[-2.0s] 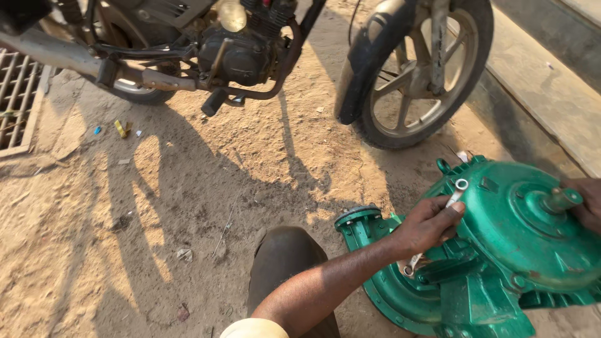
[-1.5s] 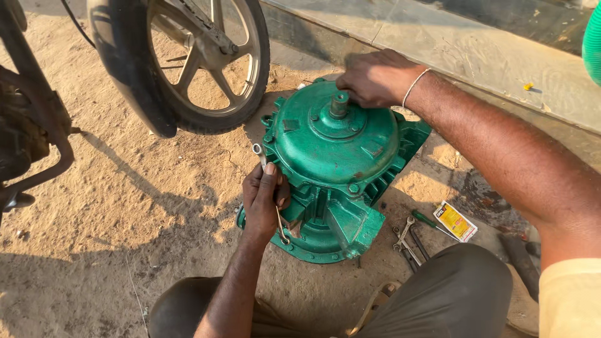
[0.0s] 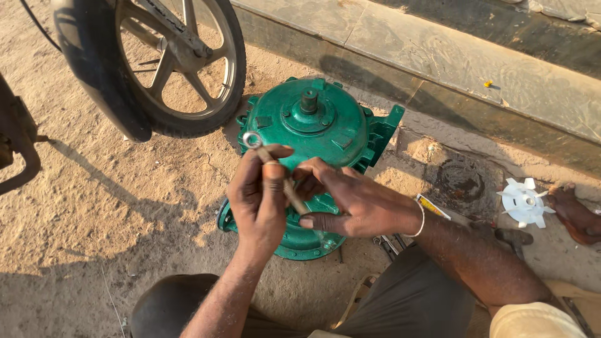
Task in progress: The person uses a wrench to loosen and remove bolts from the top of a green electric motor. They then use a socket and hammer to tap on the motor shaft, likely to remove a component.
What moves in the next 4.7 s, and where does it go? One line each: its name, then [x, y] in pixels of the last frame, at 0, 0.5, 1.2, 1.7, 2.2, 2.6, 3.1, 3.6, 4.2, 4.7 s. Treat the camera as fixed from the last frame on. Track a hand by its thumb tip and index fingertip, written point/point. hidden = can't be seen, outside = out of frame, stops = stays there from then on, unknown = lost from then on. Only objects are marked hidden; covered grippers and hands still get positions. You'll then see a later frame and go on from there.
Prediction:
silver double-ended ring spanner: [282, 183] [376, 99] [373, 113] [366, 72] [352, 88] [353, 90] [359, 95] [374, 112] [361, 102] [363, 100]
left hand: [276, 167]/[285, 161] [337, 151]/[316, 103] [341, 148]/[321, 122] [343, 148]/[313, 104] [342, 145]/[324, 122] [346, 145]/[325, 127] [348, 149]/[326, 126] [353, 151]/[327, 115] [353, 148]/[328, 124] [353, 148]/[329, 119]
right hand: [307, 214]/[302, 175] [357, 96]/[374, 109] [351, 116]/[371, 126] [408, 33]/[375, 67] [363, 64]/[365, 51] [350, 82]/[360, 80] [353, 87]/[369, 92] [369, 106]/[387, 121] [352, 91]/[373, 107] [353, 90]/[374, 103]

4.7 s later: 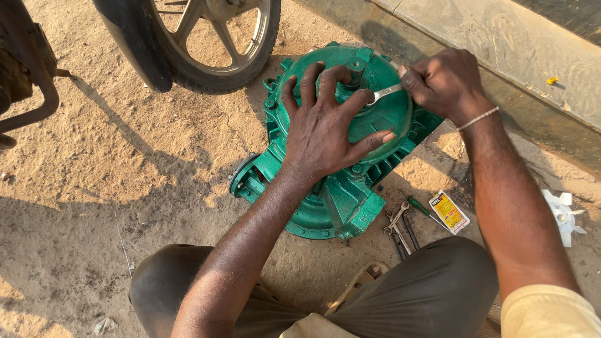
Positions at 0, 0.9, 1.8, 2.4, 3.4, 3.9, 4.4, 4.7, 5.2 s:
silver double-ended ring spanner: [408, 84] [407, 79] [394, 74] [427, 103] [404, 80] [424, 97] [415, 83] [407, 65] [410, 64]
right hand: [399, 69]/[420, 88] [396, 66]/[415, 83] [384, 62]/[401, 71] [407, 86]/[421, 108] [394, 73]/[405, 84] [401, 87]/[415, 102] [391, 72]/[407, 91] [388, 66]/[404, 79] [385, 69]/[399, 81]

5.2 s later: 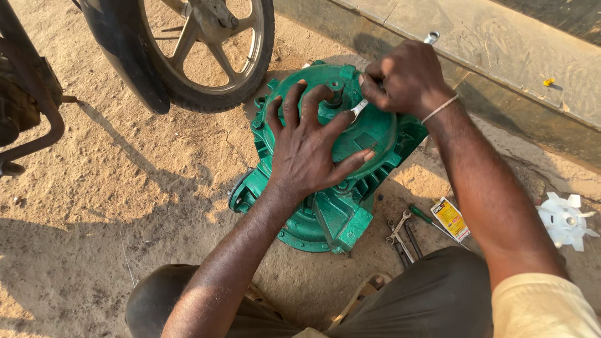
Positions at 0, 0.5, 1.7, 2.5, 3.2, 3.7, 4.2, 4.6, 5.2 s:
silver double-ended ring spanner: [393, 75] [395, 70] [342, 153] [381, 117] [368, 124] [359, 132] [377, 111] [363, 134] [363, 142]
left hand: [374, 154]/[354, 115] [367, 144]/[345, 102] [320, 138]/[314, 100] [322, 132]/[316, 100] [317, 127]/[315, 99] [313, 123]/[314, 94] [315, 120]/[314, 101] [315, 118]/[316, 99] [311, 130]/[315, 106]
right hand: [368, 81]/[384, 92] [363, 65]/[381, 81] [351, 173]/[340, 134] [390, 128]/[373, 113] [378, 143]/[357, 116] [367, 149]/[361, 124] [384, 122]/[370, 104] [371, 151]/[362, 125] [370, 155]/[362, 131]

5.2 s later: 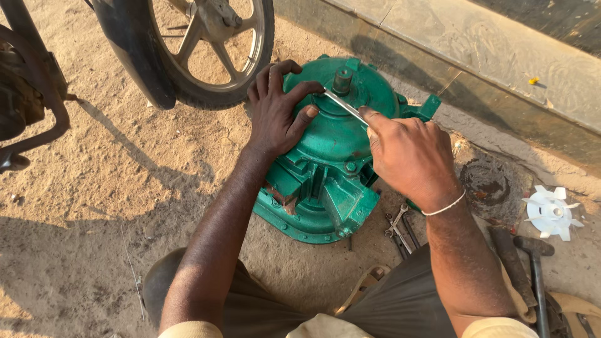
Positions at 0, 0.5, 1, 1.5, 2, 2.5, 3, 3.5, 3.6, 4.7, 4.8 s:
silver double-ended ring spanner: [366, 121] [375, 109] [352, 126] [357, 116] [338, 131] [369, 108] [354, 126] [366, 110] [370, 101] [361, 121] [366, 115]
right hand: [372, 133]/[364, 112] [387, 117]/[371, 104] [355, 149]/[345, 117] [363, 133]/[350, 106] [344, 152]/[338, 112] [376, 121]/[366, 103] [363, 151]/[355, 119] [374, 118]/[369, 108] [381, 111]/[373, 102] [372, 128]/[362, 114] [384, 125]/[373, 114]

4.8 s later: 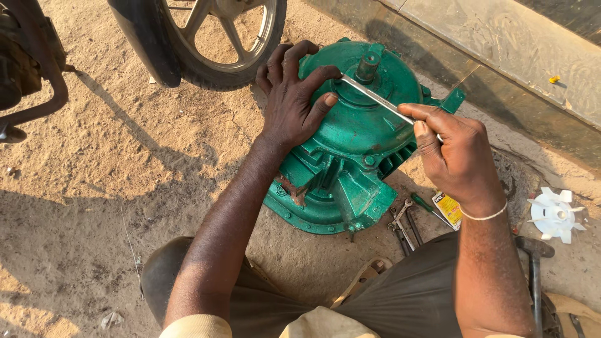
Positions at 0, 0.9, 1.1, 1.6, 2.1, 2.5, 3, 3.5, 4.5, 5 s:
silver double-ended ring spanner: [394, 109] [311, 67] [308, 67] [298, 69] [278, 70] [234, 64] [240, 61] [237, 63] [259, 67] [402, 122]
left hand: [337, 96]/[337, 74] [279, 106]/[284, 117] [279, 105]/[284, 118] [279, 104]/[284, 116] [276, 104]/[282, 115] [255, 98]/[269, 108] [258, 99]/[272, 109] [257, 100]/[271, 109] [256, 99]/[269, 109] [331, 142]/[335, 146]
right hand: [414, 120]/[402, 107] [353, 68]/[361, 65] [350, 65]/[363, 68] [353, 62]/[362, 62] [361, 65]/[363, 61] [366, 64]/[367, 59] [370, 65]/[366, 57] [371, 67]/[365, 58] [431, 98]/[415, 84] [396, 154]/[392, 120]

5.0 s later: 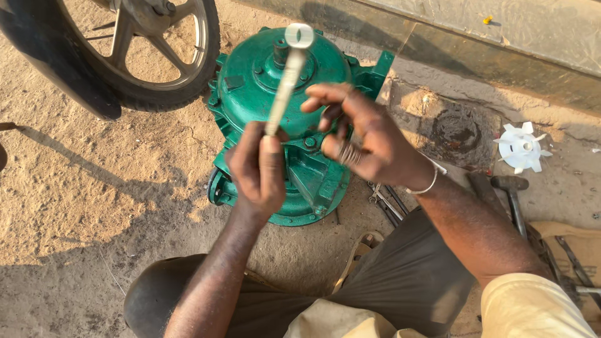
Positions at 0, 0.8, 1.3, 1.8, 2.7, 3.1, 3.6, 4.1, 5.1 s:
silver double-ended ring spanner: [283, 99] [433, 189] [469, 183] [469, 183] [469, 183] [469, 183] [469, 183] hidden hidden
tubular box spanner: [387, 212] [387, 212] [395, 220] [410, 236] [441, 217] [364, 223] [221, 46] [223, 25] [319, 38]
short dark steel rod: hidden [441, 233] [441, 233] [441, 233] hidden hidden [363, 40] [325, 63] hidden
left hand: [269, 137]/[277, 139] [366, 261]/[374, 242] [364, 266]/[367, 255] [382, 245]/[391, 232] [425, 239]/[418, 215] [377, 250]/[368, 192] [267, 69]/[267, 39] [224, 36]/[219, 13] [336, 101]/[318, 126]
right hand: [331, 133]/[321, 100] [416, 209]/[413, 202] [395, 238]/[396, 226] [413, 246]/[407, 242] [456, 212]/[445, 195] [433, 123]/[406, 91] [373, 74]/[352, 24] [332, 79]/[323, 60] [361, 86]/[367, 64]

